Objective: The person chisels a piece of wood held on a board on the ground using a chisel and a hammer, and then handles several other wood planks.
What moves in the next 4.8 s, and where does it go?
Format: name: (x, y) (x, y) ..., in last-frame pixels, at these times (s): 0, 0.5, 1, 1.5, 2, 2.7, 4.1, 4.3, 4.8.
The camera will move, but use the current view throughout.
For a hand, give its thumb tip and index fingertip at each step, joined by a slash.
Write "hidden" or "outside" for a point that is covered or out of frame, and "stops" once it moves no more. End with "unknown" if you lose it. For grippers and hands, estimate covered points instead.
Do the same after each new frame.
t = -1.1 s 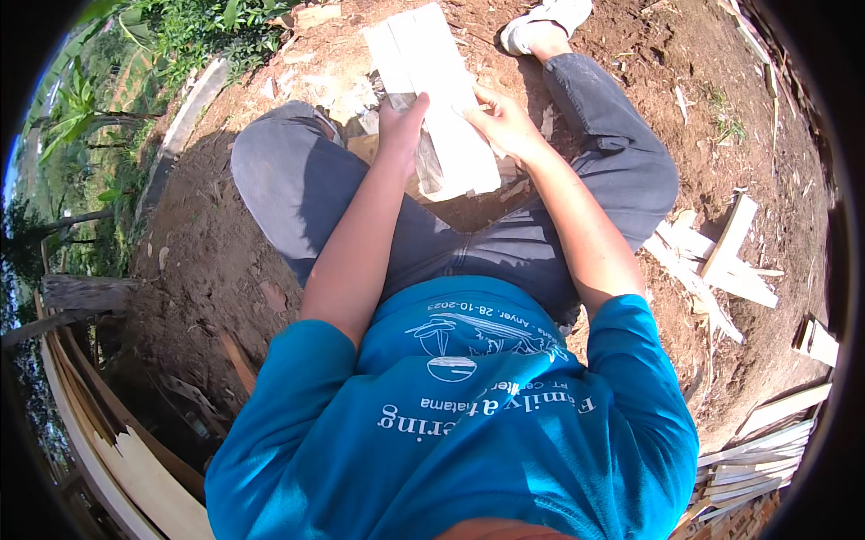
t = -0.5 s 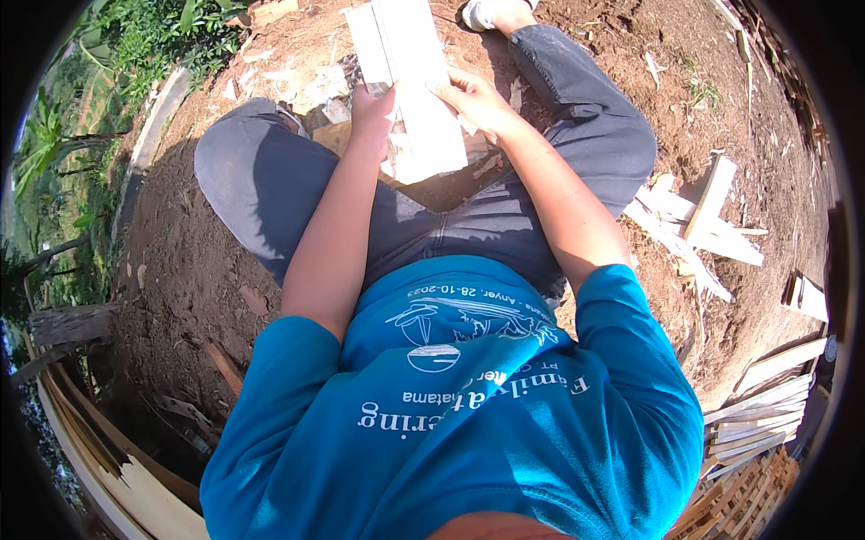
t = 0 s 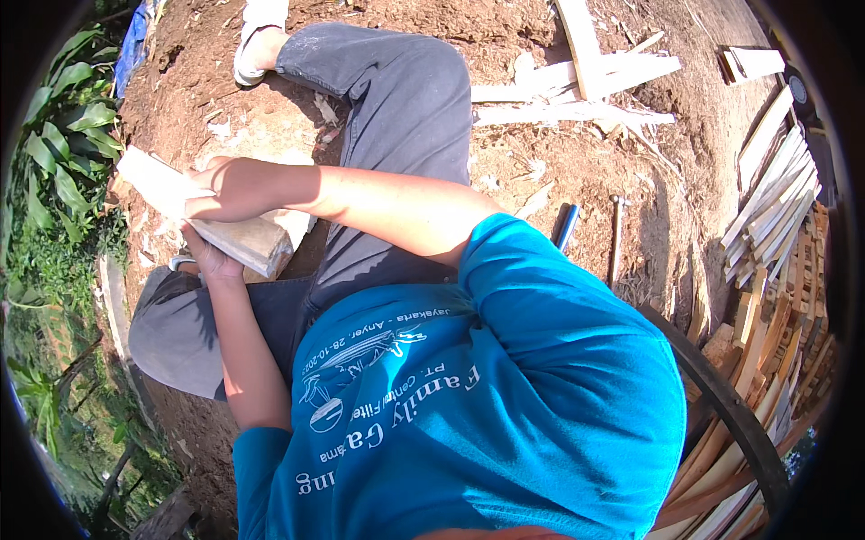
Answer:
bundle of pale wood planks: (203, 212) (191, 234) (199, 222) (204, 199) (199, 213) (230, 191) (249, 227) stops
single pale wood plank: hidden (465, 95) outside (218, 152) (217, 142) (252, 140) (301, 123) hidden hidden
left hand: (181, 223)/(203, 195) (183, 229)/(197, 192) (173, 243)/(204, 190) (194, 208)/(220, 170) (198, 202)/(210, 179) (222, 193)/(213, 184) (232, 386)/(208, 370) (299, 408)/(278, 384) (312, 415)/(290, 394)
right hand: (192, 216)/(190, 197) (465, 96)/(468, 77) outside (195, 135)/(211, 116) (183, 138)/(195, 122) (248, 169)/(241, 124) (542, 176)/(539, 169) (565, 205)/(573, 204) (609, 232)/(620, 238)

